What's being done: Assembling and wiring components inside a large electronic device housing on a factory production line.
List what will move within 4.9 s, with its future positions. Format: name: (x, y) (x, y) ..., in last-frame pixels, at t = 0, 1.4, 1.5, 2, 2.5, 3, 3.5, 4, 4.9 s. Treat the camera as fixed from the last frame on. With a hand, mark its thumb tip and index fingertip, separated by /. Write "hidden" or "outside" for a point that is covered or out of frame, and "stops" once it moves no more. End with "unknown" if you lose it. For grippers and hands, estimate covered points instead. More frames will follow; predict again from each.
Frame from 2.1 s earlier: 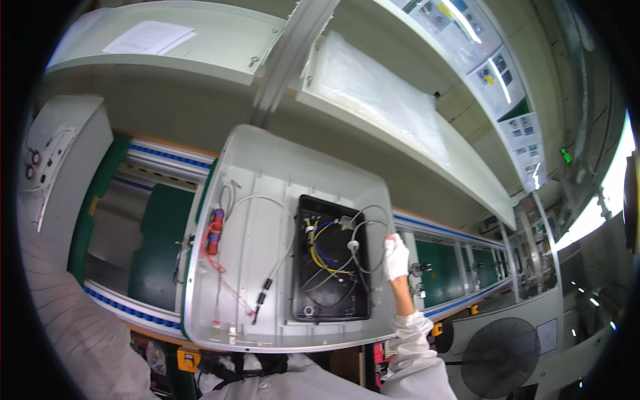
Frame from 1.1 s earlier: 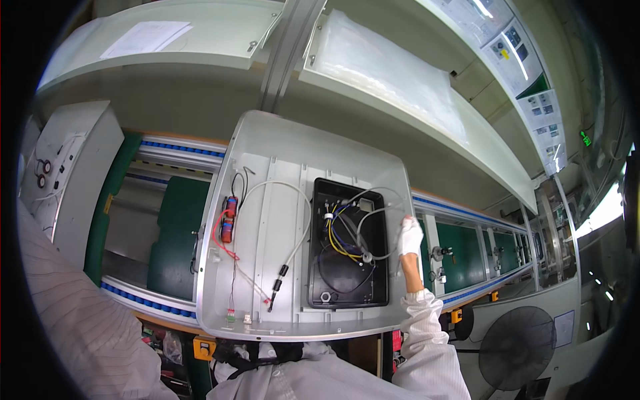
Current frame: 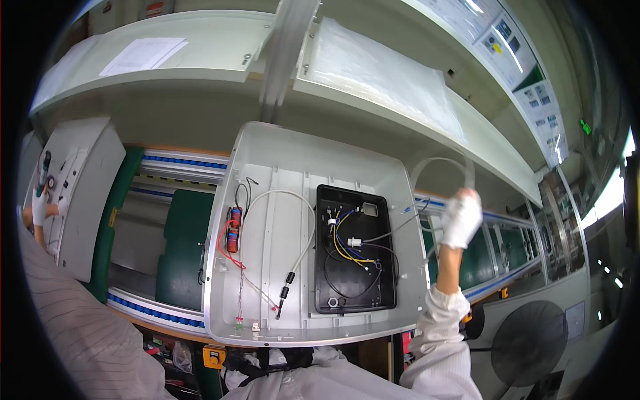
long gray cable: (440, 185) (241, 209) (234, 220) (311, 238) (374, 363) (352, 364) (352, 354) (320, 377) (275, 188)
left hand: (44, 282)/(39, 256) (196, 227)/(202, 241) (184, 229)/(189, 244) (161, 316)/(174, 324) (163, 357)/(162, 346) (235, 331)/(230, 339) (235, 335)/(234, 345) (233, 332)/(231, 342) (269, 274)/(264, 275)
right hand: (459, 192)/(449, 198) (310, 258)/(306, 256) (321, 258)/(318, 255) (453, 181)/(446, 175) (289, 288)/(289, 288) (265, 325)/(266, 319) (264, 326)/(262, 323) (263, 327)/(258, 327) (307, 167)/(304, 158)

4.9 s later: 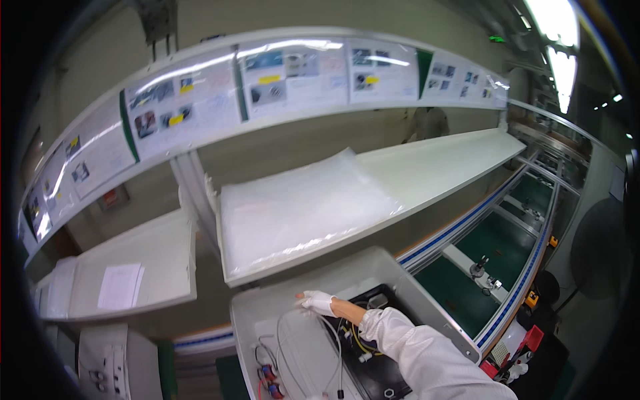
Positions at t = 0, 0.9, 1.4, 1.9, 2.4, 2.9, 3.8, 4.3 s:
long gray cable: (290, 330) (300, 361) stops
gray cable with round white connector: (366, 351) (366, 351) (380, 361) (388, 369) outside outside outside outside
white plastic hex nut: (389, 393) (389, 393) (389, 393) (374, 373) outside outside outside outside
left hand: (324, 394)/(322, 395) outside/(291, 399) outside outside outside outside outside outside
right hand: (303, 304)/(298, 294) (389, 346)/(385, 341) (376, 376)/(373, 373) (377, 375)/(380, 371) outside outside/(354, 396) outside outside

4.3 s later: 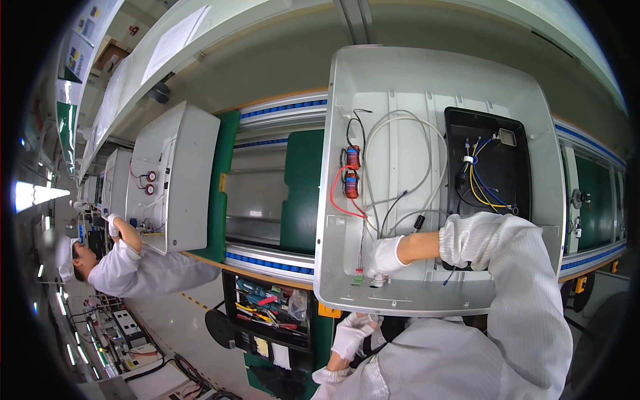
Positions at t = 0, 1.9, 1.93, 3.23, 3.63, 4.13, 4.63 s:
gray cable with round white connector: (380, 277) (390, 254) (390, 254) (391, 255) (391, 254) stops
white plastic hex nut: (374, 320) (384, 274) (384, 273) (382, 277) (373, 288) (370, 294) (377, 283)
left hand: (376, 325)/(374, 314) (380, 268)/(393, 267) (381, 268)/(392, 267) (385, 271)/(393, 276) (357, 282)/(376, 288) (347, 285)/(371, 292) (364, 279)/(386, 286)
right hand: (384, 274)/(375, 273) (388, 258)/(385, 256) (388, 258)/(385, 255) (391, 261)/(387, 259) (391, 260)/(386, 259) (395, 253)/(390, 253) (394, 255)/(389, 253)

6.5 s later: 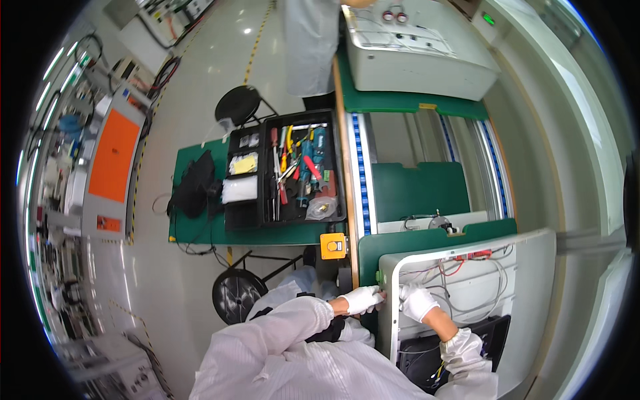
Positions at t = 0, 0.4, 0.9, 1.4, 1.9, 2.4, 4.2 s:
black cable with round black connector: hidden hidden (434, 366) (434, 366) (420, 358) (466, 367) hidden
left hand: (385, 295)/(379, 302) (368, 294)/(369, 296) (368, 281)/(362, 286) (329, 234)/(328, 241) (335, 238)/(339, 241) (401, 334)/(425, 321) (375, 283)/(373, 279)
right hand: (397, 300)/(395, 296) (405, 298)/(410, 288) (459, 348)/(467, 339) (467, 352)/(477, 345) (417, 357)/(419, 353) (453, 363)/(443, 346) (366, 275)/(377, 256)

